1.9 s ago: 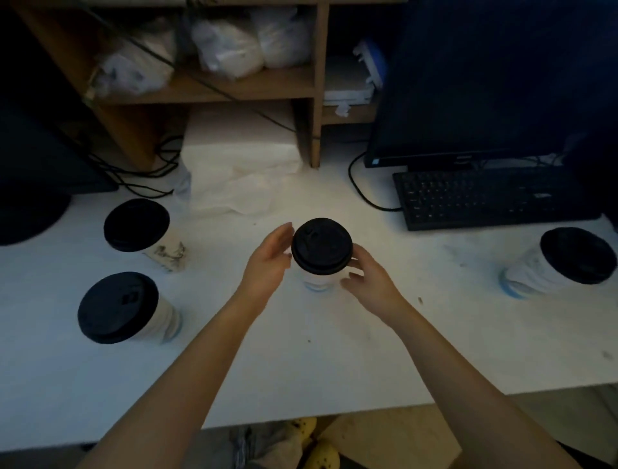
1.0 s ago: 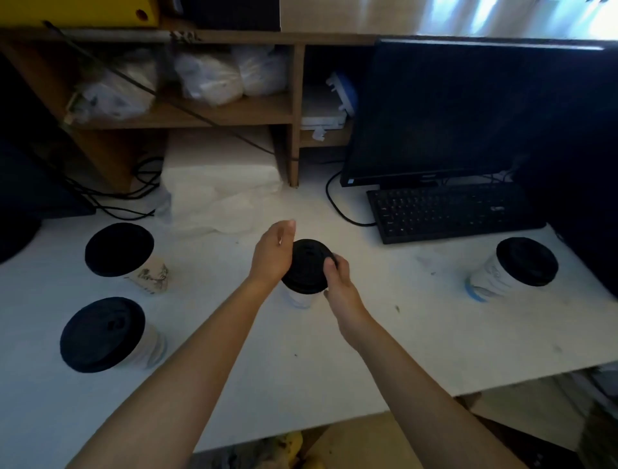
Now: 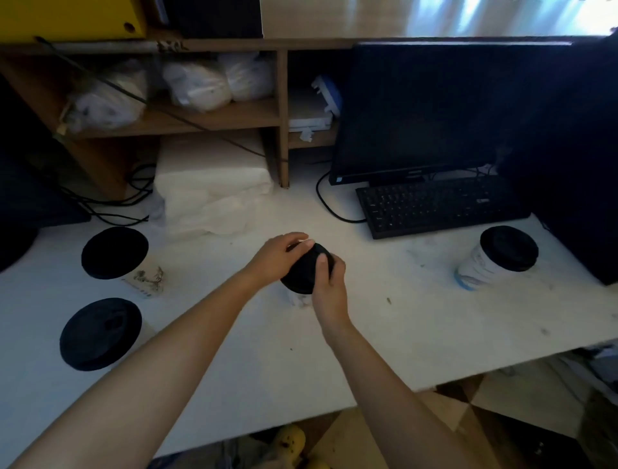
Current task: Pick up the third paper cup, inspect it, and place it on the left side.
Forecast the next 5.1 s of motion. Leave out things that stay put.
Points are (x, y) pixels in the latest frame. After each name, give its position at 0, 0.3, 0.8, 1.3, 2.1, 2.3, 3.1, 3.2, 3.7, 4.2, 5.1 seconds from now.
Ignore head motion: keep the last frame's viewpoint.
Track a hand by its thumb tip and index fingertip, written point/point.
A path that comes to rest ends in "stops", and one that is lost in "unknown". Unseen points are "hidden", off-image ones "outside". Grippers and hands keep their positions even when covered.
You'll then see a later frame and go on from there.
white paper cup with black lid: (304, 276) (308, 283) (310, 289) (308, 287) (302, 293) (304, 288) (367, 116) (370, 106) (405, 67) (395, 57) (396, 60)
left hand: (311, 238)/(310, 234) (334, 242)/(328, 227) (331, 248)/(329, 237) (332, 253)/(328, 241) (323, 251)/(322, 235) (332, 252)/(331, 235) (369, 79)/(338, 61) (350, 77)/(320, 31) (336, 52)/outside (344, 12)/outside (348, 33)/outside
right hand: (321, 255)/(321, 250) (324, 295)/(324, 268) (298, 308)/(305, 268) (294, 306)/(310, 276) (284, 309)/(298, 272) (287, 309)/(303, 269) (381, 175)/(421, 71) (392, 134)/(442, 37) (496, 20)/(466, 41) (508, 3)/outside (494, 37)/outside

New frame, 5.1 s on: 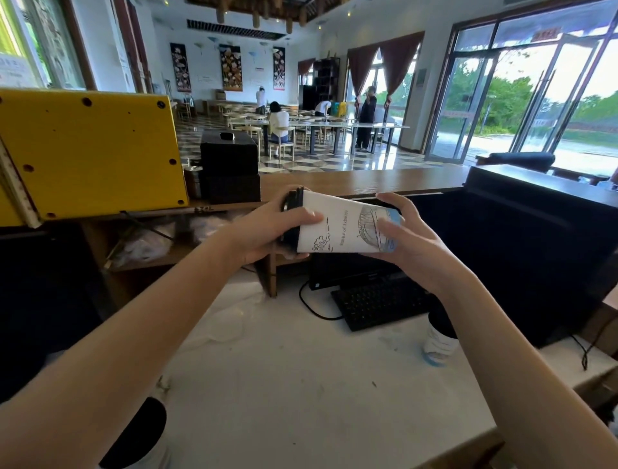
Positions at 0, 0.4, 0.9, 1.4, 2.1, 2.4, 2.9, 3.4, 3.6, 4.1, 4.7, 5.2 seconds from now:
white paper cup with black lid: (340, 223) (343, 236) (360, 216) (379, 171) (387, 180) (378, 185) (363, 189) (356, 181) (359, 185) (351, 144) (259, 256) (218, 342)
left hand: (320, 216)/(316, 196) (327, 235)/(324, 188) (345, 225)/(331, 203) (372, 201)/(360, 171) (384, 199)/(369, 175) (373, 207)/(370, 204) (349, 184)/(328, 157) (352, 163)/(350, 168) (369, 169)/(360, 167) (358, 137)/(352, 121) (264, 256)/(246, 240) (223, 350)/(199, 335)
right hand: (372, 217)/(371, 199) (365, 233)/(364, 221) (391, 205)/(369, 197) (373, 153)/(378, 147) (378, 162)/(390, 155) (381, 163)/(382, 163) (383, 207)/(380, 193) (358, 219)/(366, 204) (363, 203)/(362, 187) (348, 164)/(360, 135) (263, 272)/(266, 240) (221, 360)/(221, 325)

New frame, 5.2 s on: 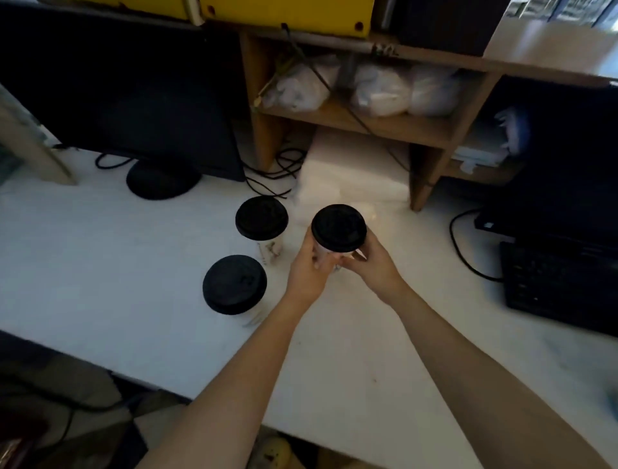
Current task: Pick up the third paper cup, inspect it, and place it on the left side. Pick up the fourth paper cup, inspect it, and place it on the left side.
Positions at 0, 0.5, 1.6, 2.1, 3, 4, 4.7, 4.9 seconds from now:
left hand: (340, 251)/(321, 221) (329, 260)/(316, 254) outside outside outside outside outside outside
right hand: (335, 258)/(348, 220) (335, 260)/(344, 231) outside outside outside outside outside outside

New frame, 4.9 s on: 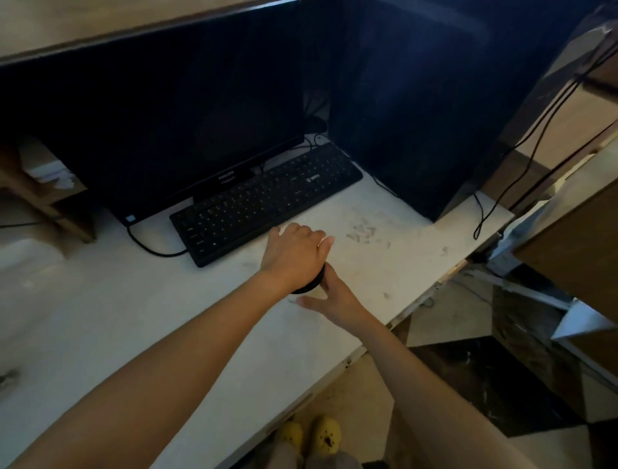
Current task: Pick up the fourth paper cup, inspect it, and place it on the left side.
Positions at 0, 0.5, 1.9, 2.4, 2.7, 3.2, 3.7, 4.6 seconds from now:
white paper cup with black lid: (308, 283) (305, 283) (299, 282) (304, 215) (301, 139) (319, 76) (323, 68) (341, 59)
left hand: (328, 234)/(323, 234) (325, 235)/(321, 231) (308, 235)/(304, 222) (313, 159)/(297, 159) (317, 75)/(293, 96) (300, 103)/outside outside/(284, 37) outside/(304, 35)
right hand: (293, 298)/(304, 259) (287, 298)/(299, 254) (283, 301)/(293, 260) (293, 247)/(308, 207) (313, 174)/(333, 108) outside/(340, 93) (360, 81)/outside (386, 71)/(399, 23)

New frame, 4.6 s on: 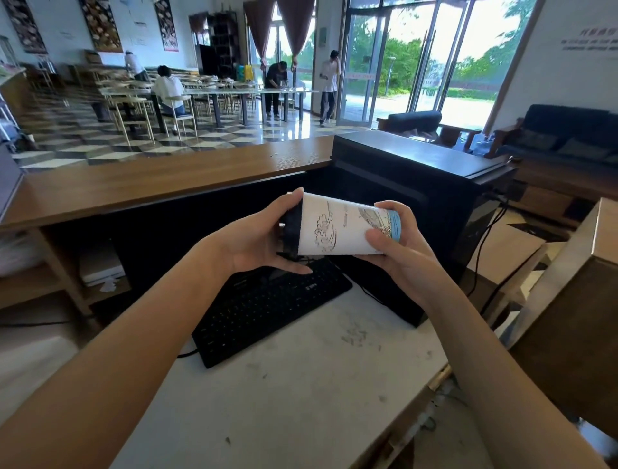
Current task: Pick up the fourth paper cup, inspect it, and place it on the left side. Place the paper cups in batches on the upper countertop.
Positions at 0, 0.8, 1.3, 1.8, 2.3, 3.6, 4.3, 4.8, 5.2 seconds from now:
white paper cup with black lid: (342, 225) (356, 229) (365, 173) (356, 183) (351, 204) (336, 201) (240, 211) outside outside
left hand: (306, 196)/(321, 212) (349, 240)/(334, 198) (359, 215)/(356, 180) (353, 223)/(344, 187) (337, 217)/(341, 216) (337, 193)/(334, 169) (259, 219)/(241, 172) outside outside
right hand: (367, 234)/(371, 209) (384, 213)/(369, 212) (368, 153)/(367, 140) (350, 171)/(352, 151) (366, 184)/(368, 178) (332, 216)/(337, 192) (232, 238)/(246, 205) outside outside

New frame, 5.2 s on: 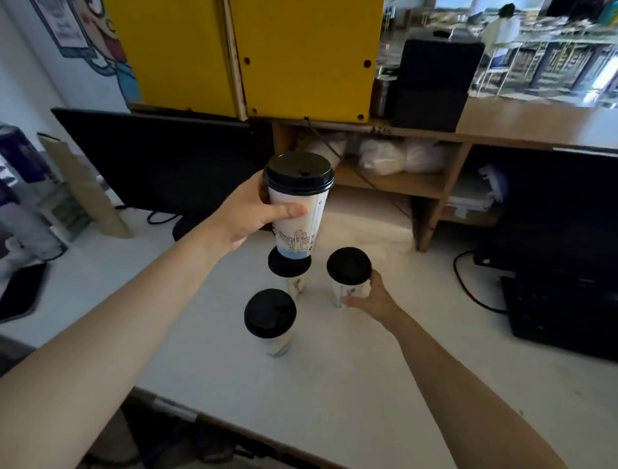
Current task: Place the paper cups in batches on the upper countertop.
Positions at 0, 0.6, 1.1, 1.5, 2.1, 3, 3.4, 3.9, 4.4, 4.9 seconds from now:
white paper cup with black lid: (350, 276) (409, 225) outside outside (596, 93) stops
white paper cup with black lid: (297, 204) (349, 174) (525, 67) (539, 67) (522, 84) stops
white paper cup with black lid: (291, 270) (291, 270) (291, 270) (291, 270) (291, 270) (291, 270) (291, 270) (291, 270) (293, 264) (340, 230)
white paper cup with black lid: (271, 321) (271, 321) (271, 321) (271, 321) (271, 321) (271, 321) (271, 321) (271, 321) (255, 313) (277, 267)
left hand: (306, 212)/(304, 177) (355, 179)/(362, 147) (555, 52)/(532, 33) (576, 53)/(538, 44) (548, 78)/(505, 69) (459, 114)/(443, 98) (266, 233)/(269, 207) (273, 346)/(259, 297) (266, 332)/(249, 297) (288, 282)/(276, 246)
right hand: (340, 298)/(364, 270) (393, 233)/(415, 217) (605, 59)/outside (609, 63)/outside (586, 92)/(605, 97) (525, 118)/(557, 79) (364, 271)/(389, 233) (296, 288)/(311, 259) (293, 278)/(296, 250) (338, 234)/(340, 212)

